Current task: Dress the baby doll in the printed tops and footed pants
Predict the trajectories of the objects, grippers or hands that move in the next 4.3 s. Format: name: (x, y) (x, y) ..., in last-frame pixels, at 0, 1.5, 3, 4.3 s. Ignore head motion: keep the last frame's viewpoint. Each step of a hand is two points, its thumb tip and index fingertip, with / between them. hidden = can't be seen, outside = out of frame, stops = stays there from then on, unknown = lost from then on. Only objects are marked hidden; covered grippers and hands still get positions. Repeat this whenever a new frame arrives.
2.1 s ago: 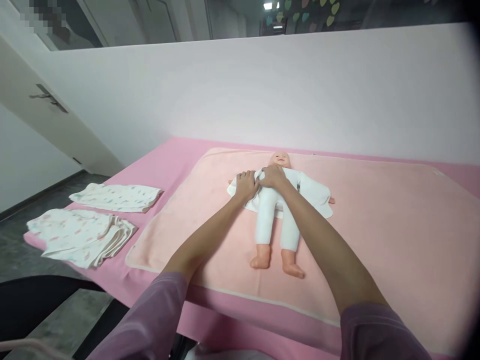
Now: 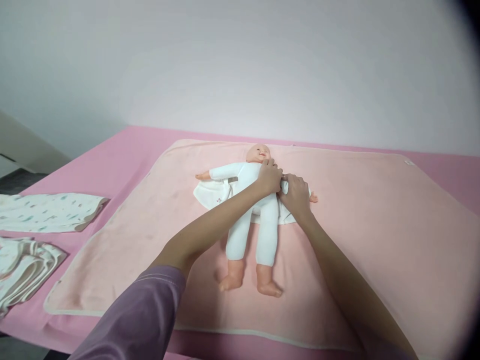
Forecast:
baby doll: (255, 198) (251, 197) (426, 219) (425, 222)
white top with green print: (277, 205) (273, 208) (273, 208) (252, 202)
left hand: (277, 185)/(278, 178) (229, 181)/(225, 174) (377, 195)/(357, 187) (206, 196)/(197, 200)

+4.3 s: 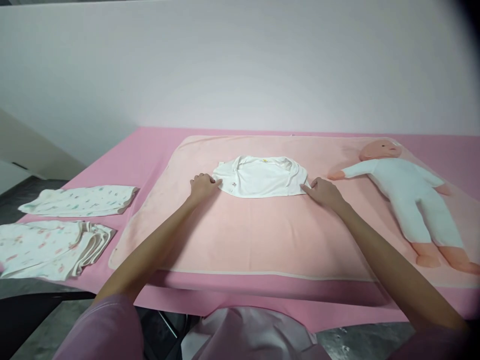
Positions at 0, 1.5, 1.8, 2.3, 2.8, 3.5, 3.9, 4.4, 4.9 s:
white top with green print: (263, 177) (253, 202) (257, 211) (259, 206) (255, 202) (261, 202) stops
left hand: (220, 181)/(212, 185) (226, 197)/(230, 195) (238, 185)/(235, 182) (227, 179)/(226, 175) (254, 177)/(254, 179) (252, 179)/(249, 176) (259, 172)/(255, 172) (276, 180)/(274, 180) (248, 181)/(239, 175)
right hand: (303, 187)/(313, 190) (299, 210)/(291, 206) (282, 189)/(285, 186) (296, 182)/(299, 181) (255, 211)/(265, 216) (262, 228)/(274, 238) (272, 235)/(278, 233) (274, 238)/(278, 242) (287, 186)/(290, 181)

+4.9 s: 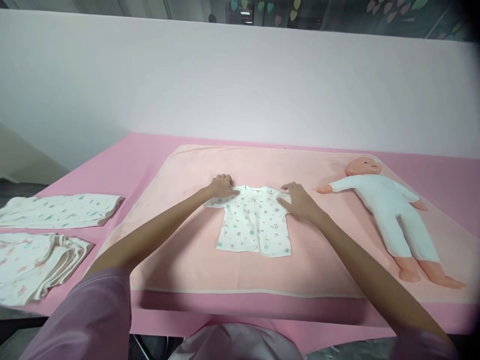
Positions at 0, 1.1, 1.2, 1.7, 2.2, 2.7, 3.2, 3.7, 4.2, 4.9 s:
white top with green print: (254, 219) (268, 199) (269, 203) (282, 235) outside hidden outside (266, 347) (273, 345) (273, 298)
left hand: (240, 193)/(232, 186) (258, 157)/(245, 166) (260, 160)/(239, 171) (289, 176)/(234, 189) unknown
right hand: (278, 200)/(282, 195) (300, 169)/(305, 183) (301, 166)/(305, 182) (316, 181)/(316, 200) unknown

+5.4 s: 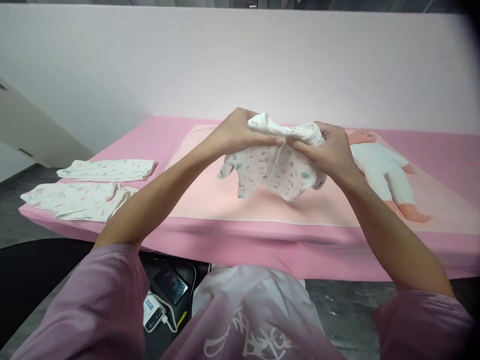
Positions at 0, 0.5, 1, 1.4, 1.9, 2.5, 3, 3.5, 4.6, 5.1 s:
white top with green print: (275, 160) (272, 159) (275, 150) (269, 146) (262, 143) (254, 170) (251, 179) (254, 179) (252, 173) (259, 127)
left hand: (280, 146)/(267, 138) (296, 130)/(278, 127) (297, 136)/(280, 116) (294, 128)/(280, 108) (281, 120)/(265, 116) (250, 138)/(238, 137) (229, 157)/(222, 160) (229, 156)/(224, 153) (247, 147)/(239, 150) (264, 95)/(259, 104)
right hand: (292, 143)/(301, 146) (280, 135)/(280, 137) (275, 145)/(278, 130) (277, 141)/(277, 124) (267, 126)/(277, 127) (277, 142)/(286, 149) (284, 164)/(288, 167) (284, 163)/(286, 160) (263, 153)/(267, 156) (261, 105)/(265, 113)

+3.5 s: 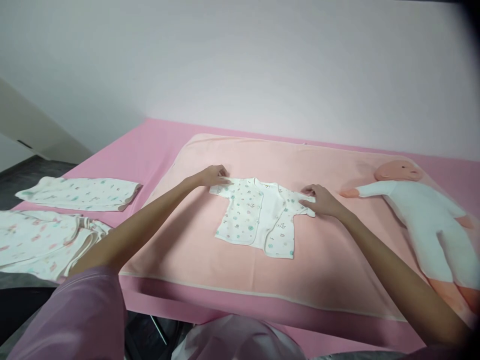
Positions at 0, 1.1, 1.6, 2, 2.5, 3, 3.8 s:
white top with green print: (260, 215) (258, 212) (279, 192) (313, 230) hidden outside (77, 212)
left hand: (231, 183)/(226, 176) (255, 178)/(244, 178) (294, 145)/(282, 148) (375, 171)/(345, 69) unknown
right hand: (301, 200)/(303, 193) (275, 188)/(279, 189) (286, 158)/(290, 163) (314, 198)/(354, 125) (298, 306)/(273, 204) (221, 316)/(216, 245) (117, 245)/(130, 222)

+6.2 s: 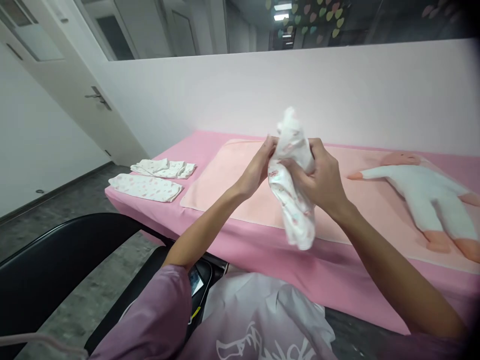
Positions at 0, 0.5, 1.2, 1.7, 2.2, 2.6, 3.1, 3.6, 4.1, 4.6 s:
white top with pink print: (293, 180) (307, 185) (303, 163) (281, 176) (281, 172) (282, 165) (286, 168) (286, 167) (284, 165) (279, 161)
left hand: (281, 137)/(293, 148) (300, 182)/(303, 168) (272, 148)/(259, 155) (249, 163)/(242, 162) (244, 155)/(239, 156) (248, 154)/(245, 150) (286, 171)/(280, 168) (285, 168)/(282, 167) (284, 162)/(280, 165) (265, 155)/(261, 159)
right hand: (285, 159)/(292, 149) (308, 171)/(292, 156) (333, 150)/(330, 166) (330, 177)/(338, 181) (338, 164)/(343, 162) (325, 166)/(329, 164) (273, 183)/(281, 186) (282, 183)/(286, 186) (278, 180)/(284, 181) (253, 174)/(248, 169)

